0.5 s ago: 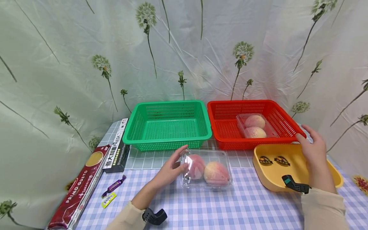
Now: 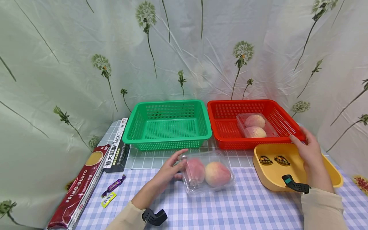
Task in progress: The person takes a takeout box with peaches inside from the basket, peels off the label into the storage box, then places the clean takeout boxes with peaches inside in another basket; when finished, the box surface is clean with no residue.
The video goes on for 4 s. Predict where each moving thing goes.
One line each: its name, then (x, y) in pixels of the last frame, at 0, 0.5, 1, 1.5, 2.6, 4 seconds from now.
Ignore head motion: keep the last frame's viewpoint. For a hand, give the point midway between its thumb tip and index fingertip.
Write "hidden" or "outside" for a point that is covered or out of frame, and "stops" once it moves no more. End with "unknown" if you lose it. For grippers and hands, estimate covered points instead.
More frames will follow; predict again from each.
clear plastic takeout box with two peaches: (208, 172) (207, 172) (208, 157) (212, 126) (235, 119) (235, 125)
left hand: (186, 156) (187, 160) (184, 146) (190, 120) (226, 110) (235, 122)

